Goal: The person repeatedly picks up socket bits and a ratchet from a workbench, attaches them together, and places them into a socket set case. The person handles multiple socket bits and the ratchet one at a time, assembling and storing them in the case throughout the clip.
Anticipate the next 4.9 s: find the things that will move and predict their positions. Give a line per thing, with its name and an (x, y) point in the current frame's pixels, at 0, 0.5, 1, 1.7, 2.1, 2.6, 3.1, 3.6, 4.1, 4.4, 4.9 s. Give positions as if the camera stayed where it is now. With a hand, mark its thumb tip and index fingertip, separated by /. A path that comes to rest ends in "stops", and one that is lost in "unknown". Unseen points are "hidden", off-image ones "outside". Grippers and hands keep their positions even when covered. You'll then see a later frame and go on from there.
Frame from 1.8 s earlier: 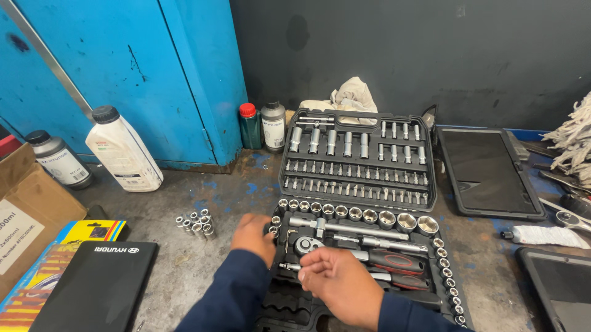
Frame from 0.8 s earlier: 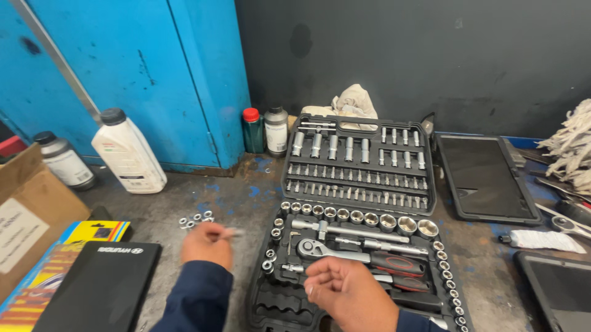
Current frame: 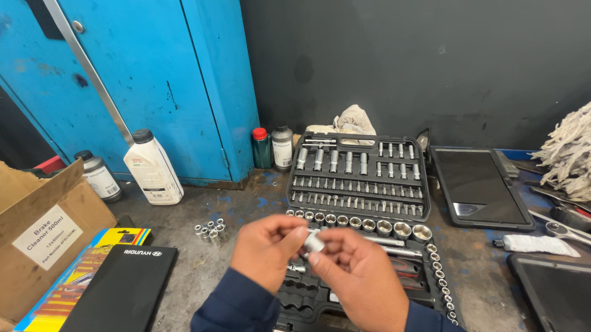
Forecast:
short chrome socket: (313, 243) (261, 251) (269, 247) (278, 243) stops
short chrome socket: (214, 237) (214, 237) (214, 237) (214, 237) (215, 234) (233, 238) (283, 253) (306, 293) (307, 276) stops
left hand: (299, 232)/(303, 226) (255, 251)/(252, 242) (277, 238)/(276, 232) (257, 236)/(260, 232) (218, 239)/(214, 231) (239, 236)/(234, 235) (279, 259)/(275, 242) (297, 294)/(300, 281) (295, 278)/(299, 275) (295, 274)/(299, 272) (296, 275)/(302, 268)
right hand: (315, 260)/(315, 243) (310, 281)/(308, 274) (316, 269)/(314, 262) (309, 272)/(307, 266) (311, 269)/(309, 263) (305, 281)/(304, 274) (307, 308)/(304, 288) (308, 309)/(310, 300) (311, 292)/(312, 282) (313, 293)/(318, 274) (314, 289)/(318, 274)

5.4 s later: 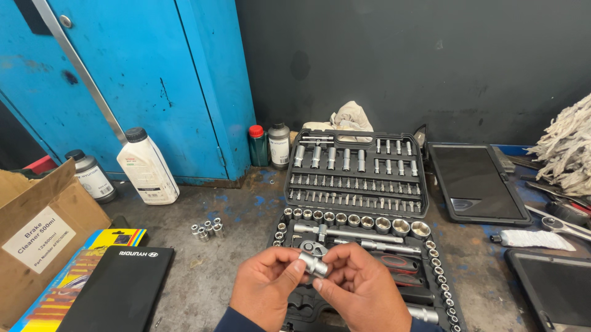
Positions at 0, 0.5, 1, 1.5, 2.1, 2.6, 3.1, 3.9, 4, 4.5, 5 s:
short chrome socket: (313, 265) (316, 258) (318, 255) (271, 217) (285, 207) (284, 214) (286, 216) stops
short chrome socket: (218, 229) (218, 229) (218, 229) (218, 229) (218, 229) (218, 229) (218, 229) (242, 222) (260, 221) (312, 240) (330, 253)
left hand: (300, 264)/(305, 260) (303, 258)/(307, 253) (303, 257)/(307, 251) (263, 218)/(264, 215) (282, 211)/(286, 203) (282, 216)/(284, 210) (283, 215)/(280, 210) (234, 217)/(232, 219) (253, 224)/(251, 217) (301, 249)/(306, 225) (312, 264)/(316, 237)
right hand: (316, 285)/(322, 263) (317, 278)/(323, 256) (320, 275)/(322, 258) (327, 279)/(326, 271) (330, 269)/(331, 264) (326, 272)/(327, 268) (326, 271)/(326, 268) (323, 271)/(323, 265) (322, 266)/(319, 258) (320, 262)/(315, 244) (341, 268)/(330, 250)

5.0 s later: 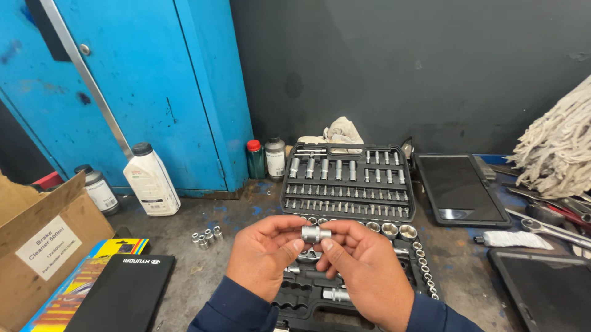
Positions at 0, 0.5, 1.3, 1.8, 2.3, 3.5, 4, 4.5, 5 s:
short chrome socket: (316, 234) (313, 289) (266, 276) stops
short chrome socket: (203, 242) (203, 242) (203, 242) (203, 242) (203, 242) (203, 242) (203, 242) (215, 243) (245, 240)
short chrome socket: (196, 238) (196, 238) (196, 238) (196, 238) (196, 238) (201, 235) (201, 243) (215, 252) (235, 265)
left hand: (301, 244)/(305, 223) (312, 300)/(306, 285) (269, 278)/(266, 268) (263, 278)/(264, 266) (261, 278)/(260, 264) (202, 239)/(202, 231) (189, 240)/(190, 238) (219, 244)/(208, 239) (234, 231)/(240, 241)
right hand: (325, 246)/(316, 233) (315, 292)/(308, 287) (286, 289)/(283, 281) (274, 278)/(265, 270) (277, 280)/(268, 270) (288, 273)/(281, 261) (280, 274)/(275, 264) (287, 268)/(283, 261) (284, 262)/(281, 252)

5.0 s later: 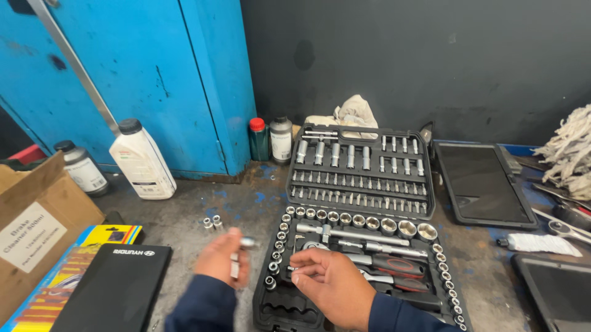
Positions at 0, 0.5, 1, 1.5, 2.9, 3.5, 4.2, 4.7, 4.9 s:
short chrome socket: (247, 243) (371, 311) outside outside (271, 316) (274, 316) (272, 320) (260, 316) (270, 319)
left hand: (234, 232)/(241, 243) (300, 234)/(310, 245) (334, 247)/(341, 253) (323, 252)/(335, 255) (252, 292)/(252, 288) (257, 289)/(255, 286) (257, 295)/(255, 291) (245, 292)/(244, 289) (253, 292)/(252, 288)
right hand: (296, 281)/(291, 266) (321, 282)/(318, 249) (355, 285)/(351, 261) (348, 286)/(346, 261) (335, 289)/(333, 278) (334, 288)/(331, 276) (328, 296)/(326, 286) (327, 315)/(323, 302) outside/(312, 325)

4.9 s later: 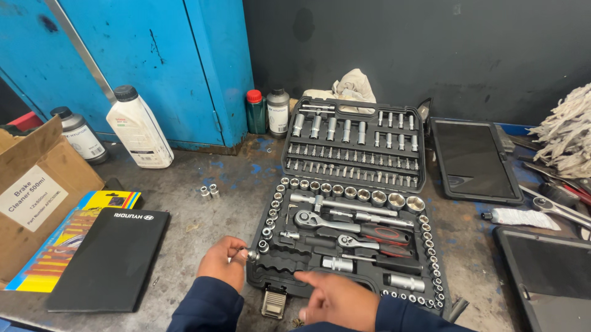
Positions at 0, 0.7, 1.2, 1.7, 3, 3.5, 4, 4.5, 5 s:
short chrome socket: (252, 255) (262, 251) (262, 250) (264, 249) (266, 241) (263, 222) (230, 240) (229, 246) (230, 254)
left hand: (244, 252)/(243, 248) (253, 250)/(254, 246) (255, 249)/(254, 245) (255, 249)/(255, 246) (256, 240)/(261, 235) (253, 218)/(257, 216) (218, 238)/(222, 233) (218, 244)/(221, 240) (220, 253)/(223, 249)
right hand: (304, 315)/(298, 280) (316, 322)/(309, 305) (319, 316)/(314, 302) (321, 315)/(316, 299) (308, 285)/(300, 267) (305, 254)/(302, 229) (298, 260)/(296, 242) (280, 257)/(276, 243) (257, 250)/(257, 240)

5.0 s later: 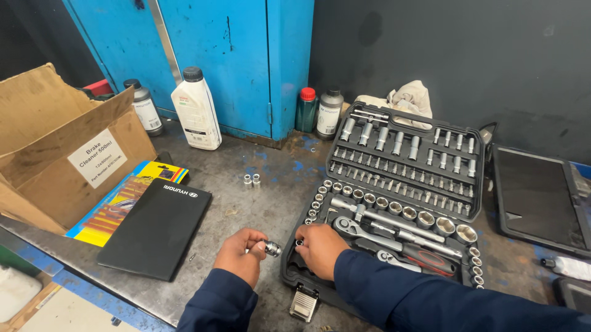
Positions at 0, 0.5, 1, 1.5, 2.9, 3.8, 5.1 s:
short chrome socket: (299, 243) (299, 242) (325, 228) (333, 227) (330, 218) (335, 223) (328, 221)
short chrome socket: (272, 248) (265, 248) (271, 247) (278, 245) (284, 244) (294, 231) (294, 233)
left hand: (263, 245)/(266, 242) (255, 245)/(258, 242) (262, 243)/(264, 241) (269, 242)/(271, 239) (275, 240)/(278, 237) (301, 227)/(296, 225) (290, 226)/(281, 221)
right hand: (300, 250)/(300, 240) (296, 249)/(300, 240) (333, 227)/(327, 224) (345, 226)/(336, 220) (343, 218)/(334, 224) (347, 218)/(339, 230) (344, 220)/(335, 222)

